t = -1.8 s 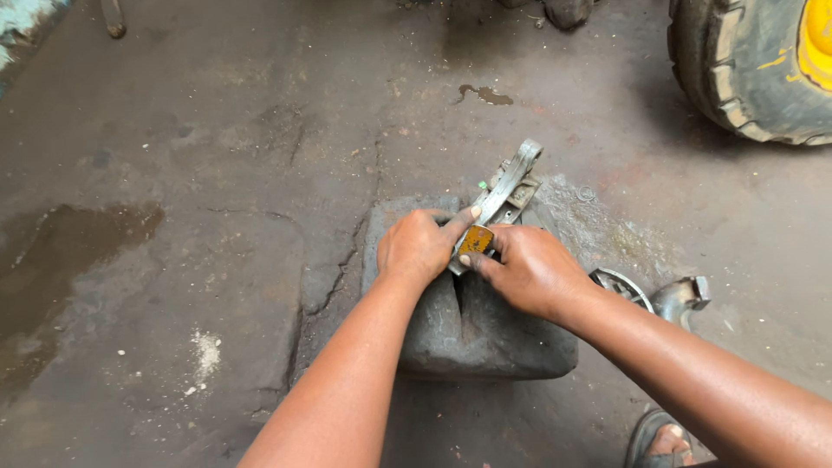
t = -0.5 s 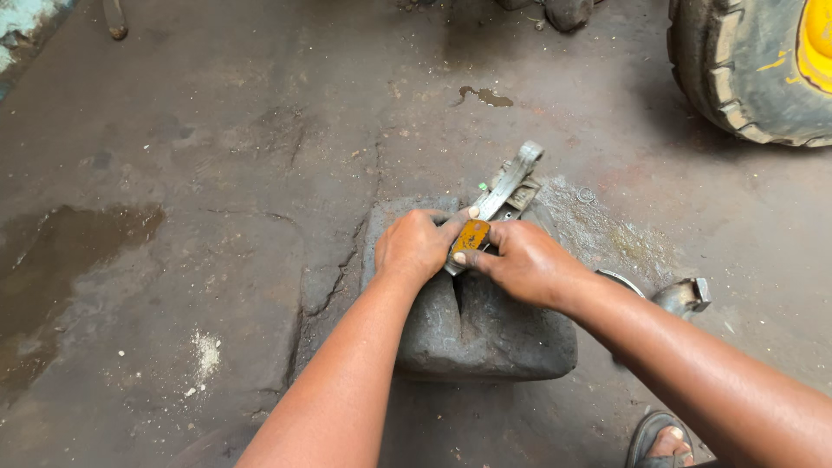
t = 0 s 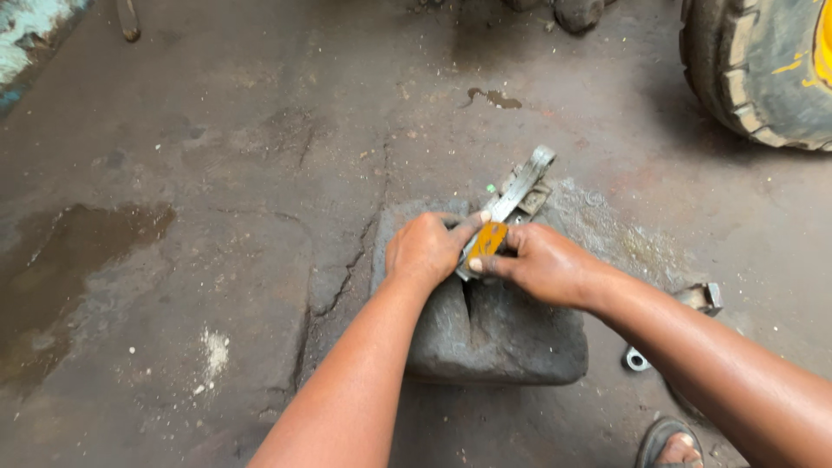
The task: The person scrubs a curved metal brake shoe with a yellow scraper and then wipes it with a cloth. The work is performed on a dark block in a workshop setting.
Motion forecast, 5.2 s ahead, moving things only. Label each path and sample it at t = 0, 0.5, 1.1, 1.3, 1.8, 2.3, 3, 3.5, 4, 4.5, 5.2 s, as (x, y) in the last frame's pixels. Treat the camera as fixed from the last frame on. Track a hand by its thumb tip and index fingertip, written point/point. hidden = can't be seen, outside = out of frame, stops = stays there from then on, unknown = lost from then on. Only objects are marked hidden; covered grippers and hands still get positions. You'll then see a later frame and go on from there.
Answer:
curved metal brake shoe: (512, 203) (510, 201) (508, 201) (510, 200) (507, 202) (503, 217) (518, 236) (497, 245) (522, 234) (486, 144) (500, 270)
yellow scraper blade: (487, 242) (483, 242) (482, 238) (494, 233) (501, 234) (545, 162) (569, 145) (525, 206) (597, 201) (551, 270) (520, 343)
left hand: (484, 219)/(465, 226) (484, 217)/(460, 227) (479, 218)/(459, 228) (483, 216)/(460, 230) (483, 216)/(461, 232) (499, 242)/(474, 224) (504, 257)/(474, 243) (483, 272)/(467, 238) (491, 263)/(468, 236) (453, 203)/(437, 179) (474, 307)/(452, 278)
right hand: (474, 265)/(470, 264) (472, 265)/(467, 257) (468, 265)/(468, 258) (488, 257)/(501, 238) (491, 260)/(500, 246) (528, 190)/(548, 195) (545, 175)/(562, 175) (514, 229)/(527, 206) (577, 218)/(578, 224) (555, 289)/(556, 268) (561, 220)/(576, 214)

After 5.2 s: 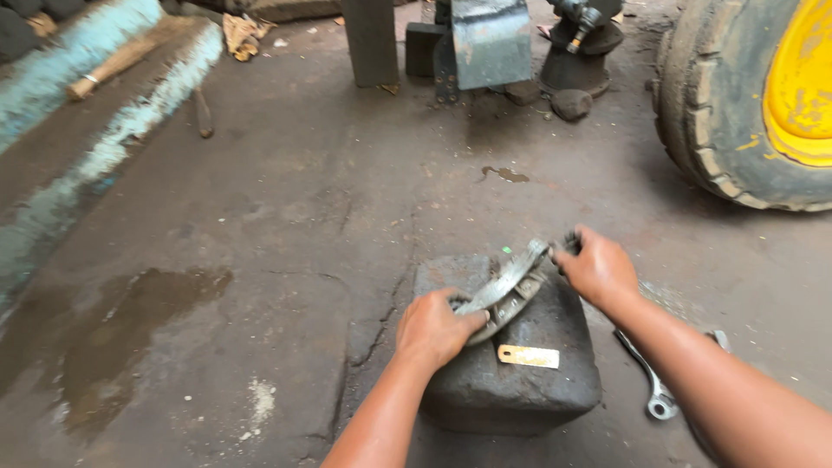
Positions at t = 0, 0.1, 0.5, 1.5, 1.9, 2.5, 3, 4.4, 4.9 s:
curved metal brake shoe: (503, 290) (503, 286) (497, 288) (482, 265) (475, 271) (467, 180) (417, 180) (458, 141) (451, 143)
left hand: (483, 318)/(466, 299) (485, 313)/(467, 294) (483, 353)/(458, 297) (493, 241)/(461, 261) (458, 235)/(402, 205) (507, 210)/(441, 189) (410, 164)/(402, 164) (456, 167)/(428, 138) (450, 169)/(419, 145)
right hand: (553, 253)/(567, 248) (555, 245)/(564, 246) (552, 251)/(559, 245) (514, 261)/(522, 266) (520, 252)/(521, 249) (526, 213)/(514, 221) (467, 221)/(472, 205) (447, 234)/(451, 229) (460, 243)/(461, 236)

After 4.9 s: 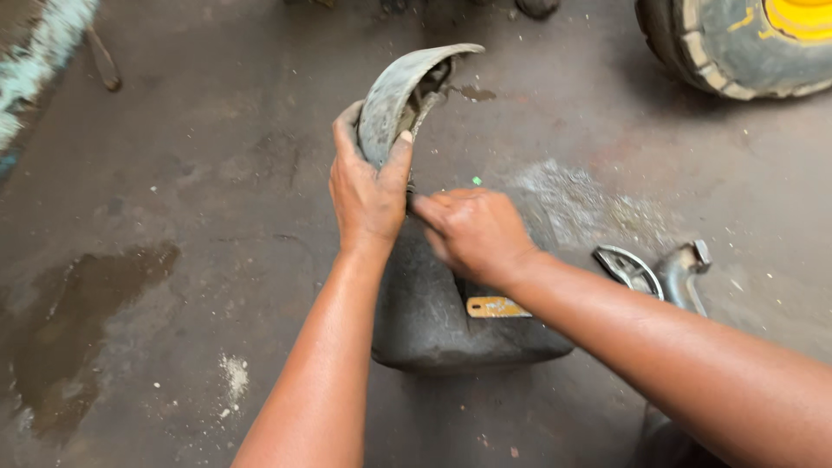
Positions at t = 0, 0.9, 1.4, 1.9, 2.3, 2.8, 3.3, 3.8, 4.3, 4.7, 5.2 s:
curved metal brake shoe: (402, 101) (374, 96) (371, 88) (374, 87) (375, 82) (367, 87) (365, 102) (384, 134) (372, 121) (382, 115) (375, 109)
left hand: (404, 137)/(362, 108) (377, 128)/(343, 117) (388, 123)/(349, 131) (375, 124)/(348, 127) (390, 126)/(357, 122) (377, 116)/(351, 116) (379, 121)/(352, 117) (401, 119)/(378, 119) (389, 111)/(357, 100) (394, 111)/(363, 106) (389, 114)/(360, 113)
right hand: (428, 227)/(430, 219) (414, 211)/(408, 193) (423, 218)/(419, 203) (417, 221)/(416, 207) (419, 213)/(416, 196) (414, 211)/(414, 198) (419, 202)/(421, 192) (432, 207)/(427, 194) (430, 204)/(428, 186) (430, 205)/(432, 198) (426, 207)/(425, 191)

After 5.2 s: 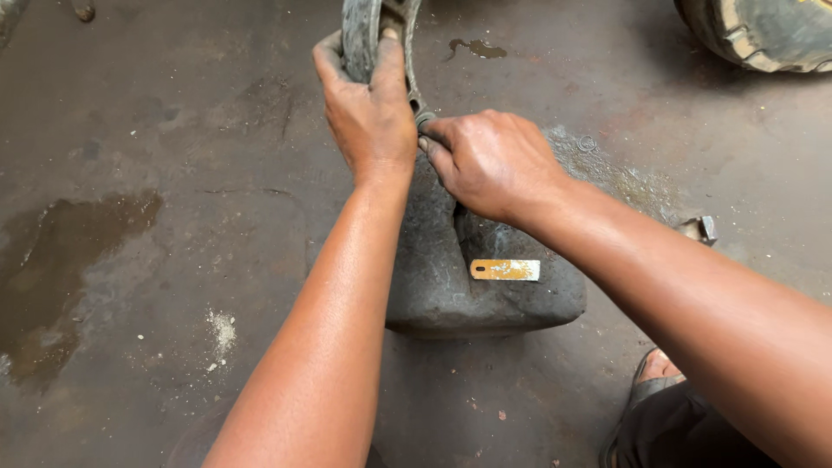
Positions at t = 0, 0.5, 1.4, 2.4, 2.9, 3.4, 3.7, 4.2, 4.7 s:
curved metal brake shoe: (380, 31) (394, 21) (404, 19) (373, 15) (379, 20) (415, 18) (403, 15) (414, 20) (376, 25)
left hand: (396, 36)/(362, 37) (404, 43)/(365, 39) (405, 46)/(369, 39) (389, 41)/(357, 45) (389, 33)/(359, 36) (411, 51)/(376, 44) (401, 47)/(367, 48) (408, 50)/(378, 50) (384, 40)/(355, 46)
right hand: (432, 149)/(431, 133) (436, 154)/(436, 148) (437, 153)/(435, 141) (430, 153)/(429, 136) (424, 154)/(427, 141) (438, 162)/(437, 150) (428, 157)/(432, 145) (440, 158)/(442, 148) (429, 159)/(433, 148)

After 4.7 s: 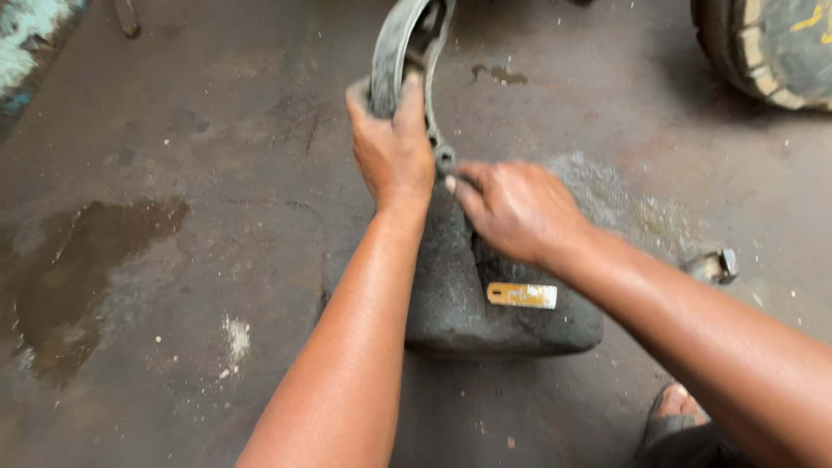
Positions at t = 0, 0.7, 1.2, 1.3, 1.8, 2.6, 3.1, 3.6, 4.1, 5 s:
curved metal brake shoe: (410, 55) (445, 52) (436, 49) (447, 50) (454, 50) (442, 59) (428, 71) (443, 64) (440, 75) (459, 152)
left hand: (417, 70)/(387, 73) (437, 90)/(409, 88) (440, 83)/(405, 77) (441, 81)/(407, 76) (453, 91)/(414, 80) (448, 95)/(410, 87) (439, 87)/(406, 85) (447, 92)/(414, 86) (446, 92)/(415, 97) (460, 82)/(469, 125)
right hand: (454, 186)/(457, 173) (459, 192)/(459, 181) (456, 188)/(456, 173) (457, 193)/(464, 186) (464, 200)/(471, 198) (461, 204)/(460, 190) (455, 220)/(451, 186) (462, 208)/(458, 190) (510, 130)/(499, 112) (473, 146)/(461, 156)

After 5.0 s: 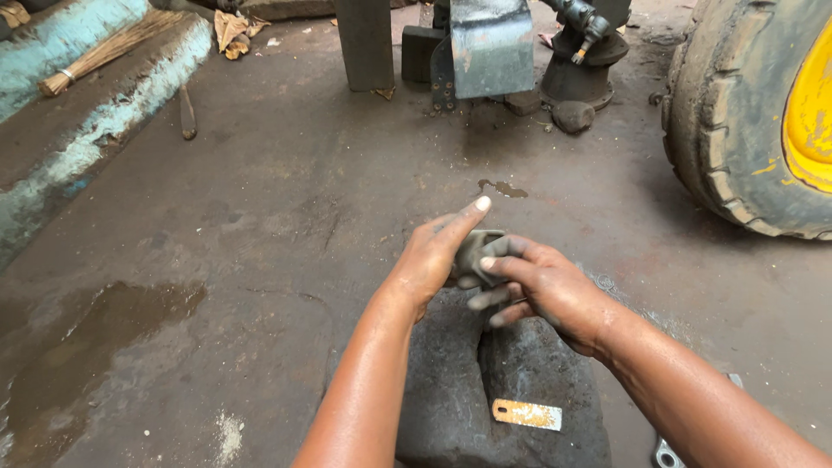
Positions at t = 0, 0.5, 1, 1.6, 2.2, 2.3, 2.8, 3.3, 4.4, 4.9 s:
curved metal brake shoe: (474, 259) (486, 298) (487, 299) (488, 297) (484, 296) (487, 296) (481, 289) (478, 291) (485, 285) (491, 300)
left hand: (478, 204)/(484, 233) (484, 217)/(471, 219) (474, 218)/(495, 235) (476, 218)/(497, 235) (471, 213)/(492, 227) (471, 213)/(492, 226) (455, 211)/(481, 215) (452, 209)/(476, 217) (474, 198)/(490, 223) (481, 207)/(488, 222)
right hand: (488, 257)/(476, 262) (501, 257)/(498, 258) (492, 254)/(492, 255) (494, 251)/(496, 254) (493, 267)/(487, 251) (494, 266)/(487, 249) (492, 256)/(477, 260) (492, 242)/(481, 238) (481, 266)/(482, 247) (483, 267)/(467, 258)

